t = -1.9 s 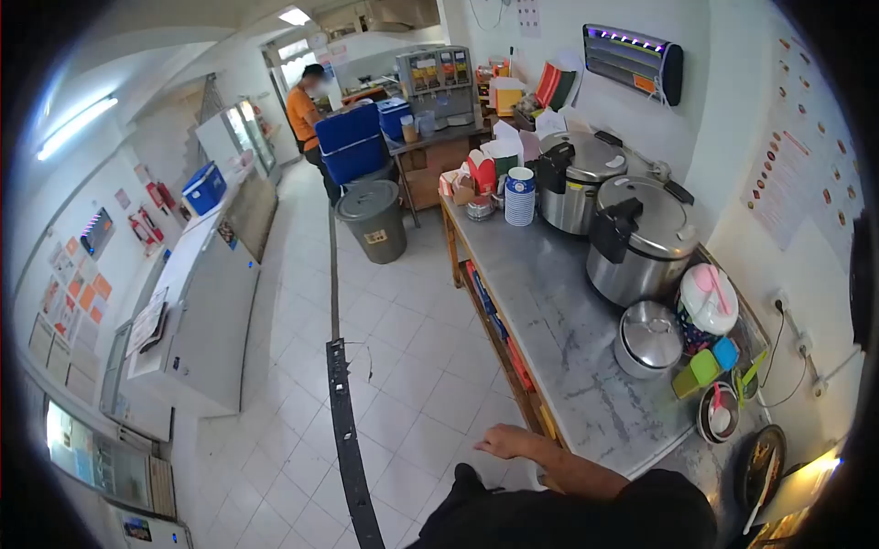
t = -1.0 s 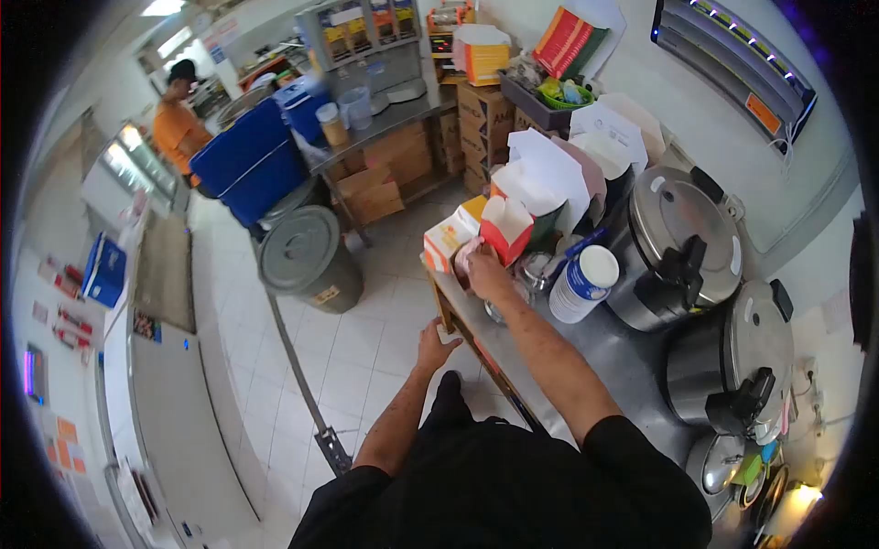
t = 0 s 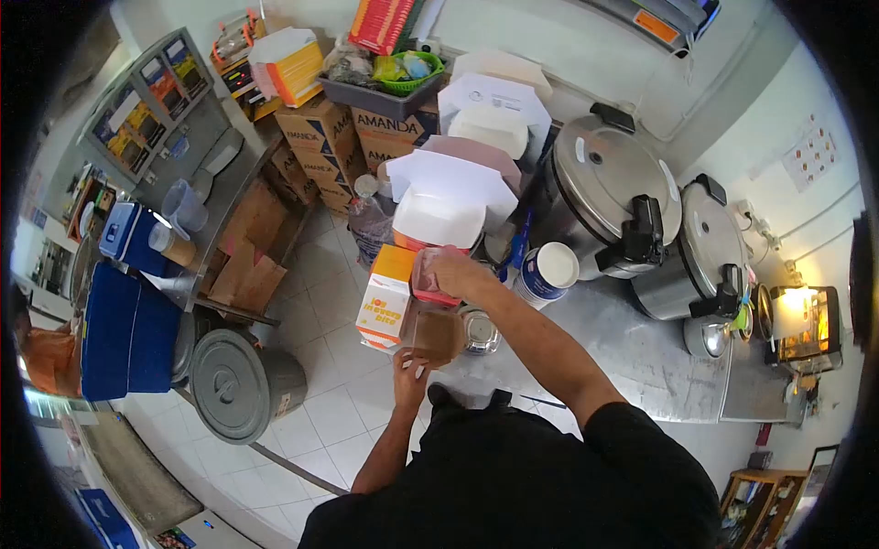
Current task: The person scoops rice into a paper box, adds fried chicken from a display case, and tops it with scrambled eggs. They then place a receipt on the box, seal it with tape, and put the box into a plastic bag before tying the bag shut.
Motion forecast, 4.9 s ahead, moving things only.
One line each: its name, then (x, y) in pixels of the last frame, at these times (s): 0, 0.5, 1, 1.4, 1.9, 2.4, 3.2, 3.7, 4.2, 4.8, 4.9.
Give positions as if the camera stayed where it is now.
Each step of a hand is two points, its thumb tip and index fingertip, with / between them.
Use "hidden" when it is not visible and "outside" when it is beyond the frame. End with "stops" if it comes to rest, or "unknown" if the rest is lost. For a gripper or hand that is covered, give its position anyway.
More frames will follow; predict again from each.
brown paper food box: (434, 334) (540, 358) (655, 369) (663, 370) stops
large steel rice cooker lid: (711, 244) (711, 244) (711, 244) (711, 245) (757, 196) (738, 222) (703, 246) stops
pink plastic rice scoop: (739, 262) (739, 262) (739, 262) (739, 262) (739, 262) (739, 262) (755, 247) (760, 346) (739, 258) (721, 257) (719, 265)
small white rice cooker lid: (735, 269) (735, 269) (735, 269) (735, 269) (735, 269) (735, 269) (735, 269) (741, 258) (750, 214) (743, 210) (743, 210)
left hand: (433, 370)/(424, 361) (519, 393)/(524, 382) (682, 352)/(689, 337) (748, 304)/(747, 267) (814, 232)/(805, 179) (793, 274)/(798, 230) (757, 315)/(758, 298) (760, 262)/(757, 241) (780, 202)/(766, 190) (740, 282)/(723, 280) (742, 282)/(725, 280)
right hand: (443, 286)/(442, 279) (578, 359)/(574, 343) (673, 374)/(673, 374) (720, 344)/(718, 345) (725, 278)/(726, 271) (748, 285)/(748, 283) (766, 274)/(764, 269) (762, 354)/(759, 351) (754, 278)/(754, 271) (739, 271)/(736, 269) (737, 276)/(734, 273)

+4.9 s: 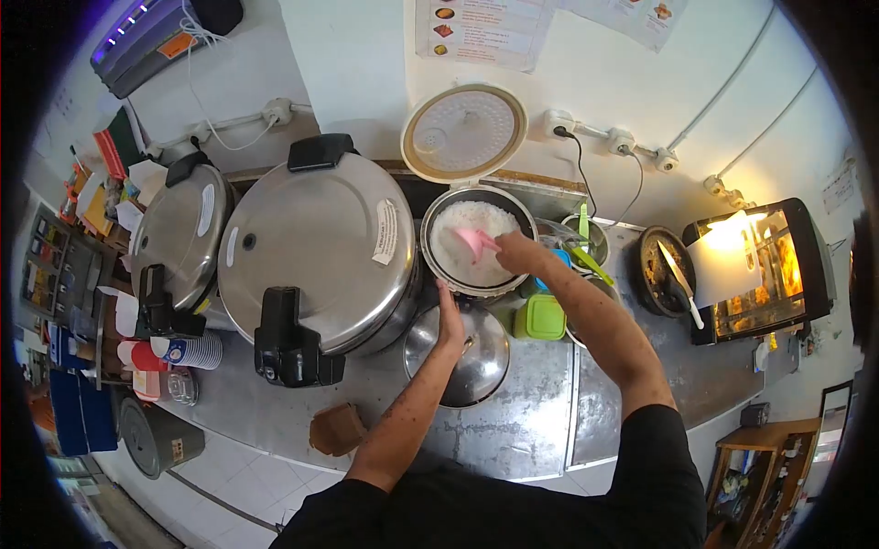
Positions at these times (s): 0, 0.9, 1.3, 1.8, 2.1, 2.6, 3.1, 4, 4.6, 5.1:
brown paper food box: (336, 428) (336, 428) (336, 428) (336, 428) (334, 429) (349, 427) (363, 422) stops
pink plastic rice scoop: (475, 242) (468, 259) (480, 234) (504, 271) (402, 405) (356, 421) (376, 415) (539, 58) (484, 94) (467, 242)
portion of white rice: hidden (453, 257) (465, 232) (497, 252) (397, 390) (355, 424) (367, 420) stops
left hand: (436, 280)/(442, 275) (436, 282)/(440, 279) (438, 340)/(433, 323) (357, 476)/(343, 466) (344, 459)/(311, 421) (361, 448)/(328, 411) (367, 443)/(341, 409) (340, 483)/(344, 480) (360, 442)/(370, 444) (356, 441)/(362, 436)
right hand: (502, 252)/(503, 247) (497, 272)/(495, 266) (507, 252)/(507, 259) (514, 314)/(514, 323) (427, 448)/(420, 439) (381, 453)/(373, 429) (405, 442)/(399, 429) (540, 94)/(533, 101) (506, 134)/(513, 140) (509, 285)/(525, 259)

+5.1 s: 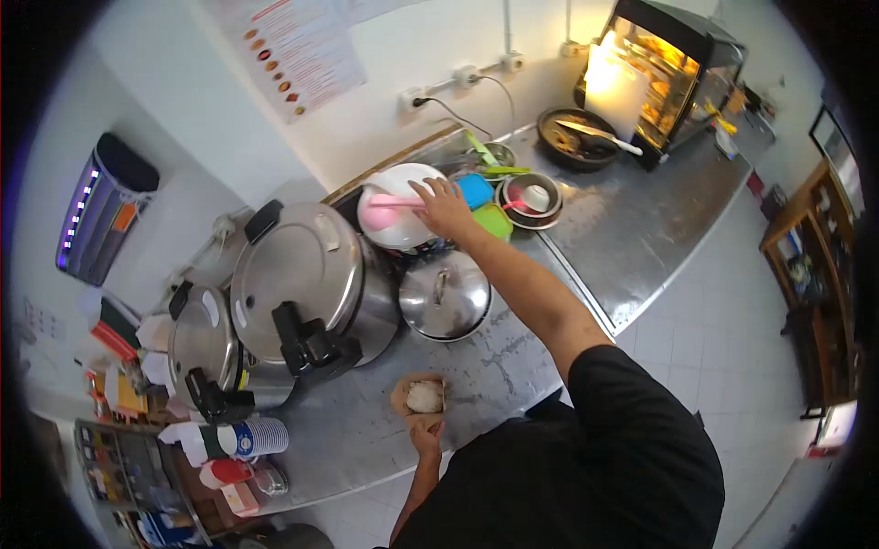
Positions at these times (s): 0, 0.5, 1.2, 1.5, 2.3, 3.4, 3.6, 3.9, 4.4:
brown paper food box: (420, 398) (568, 340) (696, 191) (701, 165) (707, 149) stops
portion of white rice: (424, 397) (571, 339) (697, 196) (702, 170) (705, 154) stops
left hand: (419, 420)/(424, 416) (567, 359)/(570, 358) (704, 195)/(699, 198) (710, 170)/(705, 172) (733, 154)/(732, 157) (753, 129)/(752, 128) stops
right hand: (423, 208)/(419, 185) (685, 360)/(691, 350) (738, 346)/(734, 350) (743, 367)/(740, 369) (732, 134)/(731, 131) (751, 122)/(747, 121) (741, 134)/(737, 133) (740, 128)/(736, 131) (744, 116)/(739, 117)

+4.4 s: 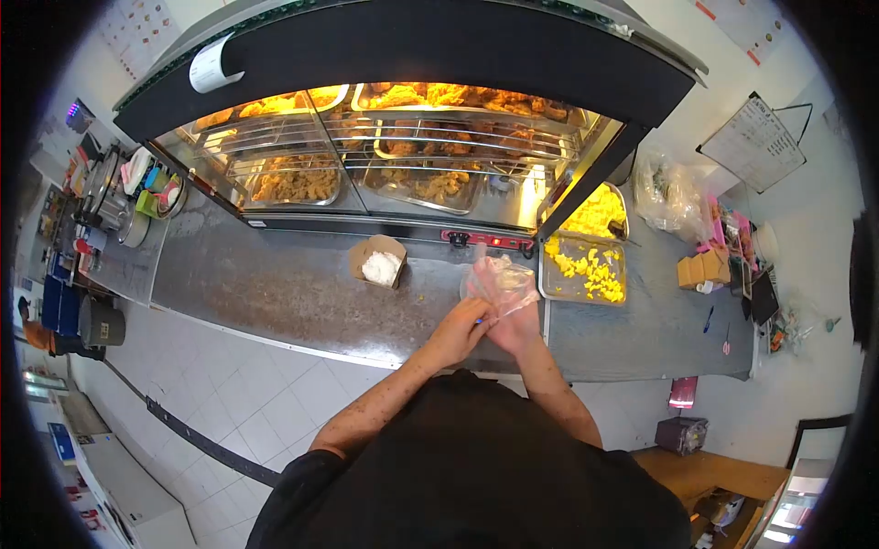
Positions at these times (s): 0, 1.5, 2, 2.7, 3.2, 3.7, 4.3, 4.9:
fried chicken pieces: hidden hidden hidden (460, 176) (493, 281) (479, 300) (479, 300) (486, 291)
left hand: (493, 322)/(491, 317) (376, 357)/(377, 348) (343, 370)/(345, 363) (348, 366)/(352, 362) (360, 362)/(364, 358) (371, 358)/(375, 354) (361, 356)/(366, 352) (379, 282)/(385, 290)
right hand: (517, 273)/(493, 262) (487, 219)/(508, 184) (427, 191)/(434, 177) (451, 184)/(459, 180) (486, 274)/(491, 263) (489, 252)/(493, 261) (466, 197)/(473, 194) (482, 295)/(483, 287)

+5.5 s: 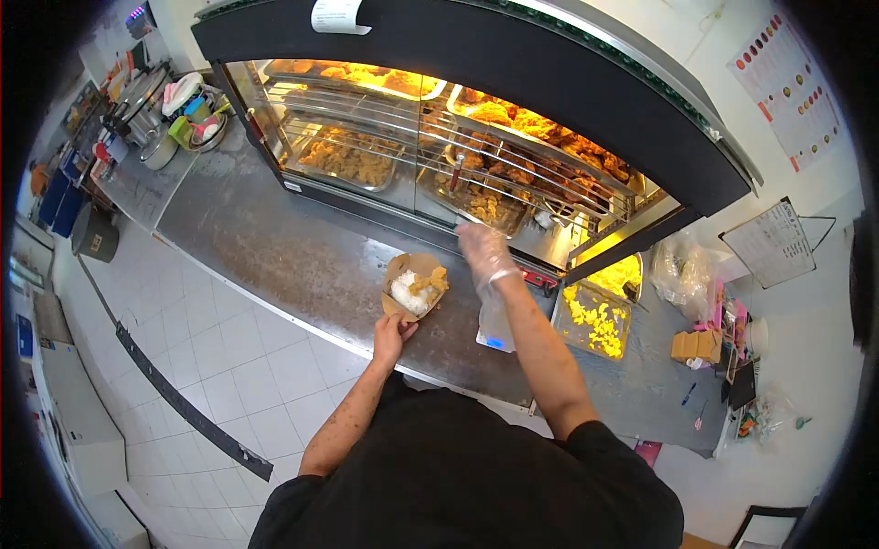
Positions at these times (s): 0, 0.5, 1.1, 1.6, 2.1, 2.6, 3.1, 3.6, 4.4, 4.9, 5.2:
brown paper food box: (413, 287) (418, 280) (424, 309) (430, 334) (430, 334) (430, 334) (430, 334) (425, 325) (641, 387) (656, 377) (656, 377)
portion of white rice: (408, 291) (415, 289) (412, 311) (411, 330) (411, 330) (411, 330) (411, 330) (409, 326) (604, 391) (615, 388) hidden
fried chicken pieces: (429, 285) (420, 276) (429, 307) (428, 328) (428, 328) (428, 328) (428, 328) (422, 326) (606, 393) (612, 398) (612, 398)
sliding glass display door: (380, 140) (380, 140) (380, 140) (380, 140) (429, 156) (513, 181) (519, 194) stops
white paper receipt: (338, 15) (338, 15) (338, 15) (338, 15) (338, 15) (338, 15) (341, 11) (383, 324) (589, 376) (557, 359) (553, 350)
black serving spoon: (630, 291) (630, 291) (630, 291) (630, 291) (630, 291) (630, 291) (630, 291) (630, 291) (632, 292) (615, 285) (604, 317)
left hand: (400, 313)/(407, 318) (407, 307)/(413, 311) (396, 325)/(399, 331) (468, 212)/(447, 186) (535, 221)/(505, 194) (612, 278)/(599, 237) (333, 9)/outside (401, 325)/(394, 329) (606, 381)/(596, 387) (569, 343)/(560, 346) (557, 336)/(555, 343)
right hand: (464, 236)/(461, 234) (481, 209)/(485, 210) (494, 260)/(494, 251) (518, 306)/(519, 298) (584, 385)/(581, 382) (583, 378)/(582, 373) (534, 378)/(532, 374) (547, 372)/(547, 370) (659, 317)/(661, 309) (640, 289)/(638, 287) (620, 320)/(628, 303)

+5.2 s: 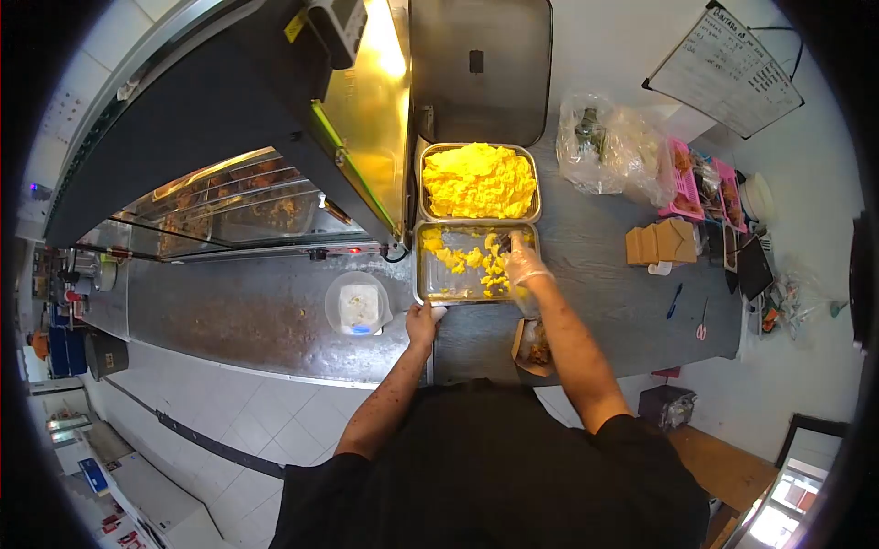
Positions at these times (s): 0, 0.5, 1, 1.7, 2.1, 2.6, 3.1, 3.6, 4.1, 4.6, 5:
white paper receipt: (437, 313) (441, 313) (440, 313) (440, 314) (443, 315) (444, 313) (440, 316) (434, 340) (439, 345) (436, 331) (428, 325)
black serving spoon: (511, 244) (446, 237) (451, 264) (502, 252) (487, 264) (445, 272) (443, 277) (530, 264) (541, 344) (551, 337) (481, 280)
portion of scrambled eggs: hidden hidden hidden hidden hidden (435, 283) (433, 285) (525, 260) (531, 349) (530, 354) hidden
left hand: (428, 300)/(431, 306) (434, 301)/(436, 308) (424, 300)/(436, 302) (423, 299)/(440, 302) (426, 299)/(442, 301) (422, 295)/(444, 308) (415, 296)/(443, 308) (433, 340)/(427, 327) (441, 346)/(437, 331) (443, 349)/(435, 318) (442, 356)/(434, 321)
right hand: (509, 252)/(516, 225) (448, 254)/(446, 225) (450, 279)/(458, 253) (495, 267)/(504, 257) (471, 287)/(499, 257) (437, 290)/(456, 269) (435, 295)/(449, 280) (515, 274)/(522, 278) (539, 357)/(552, 346) (548, 350)/(551, 350) (487, 292)/(498, 278)

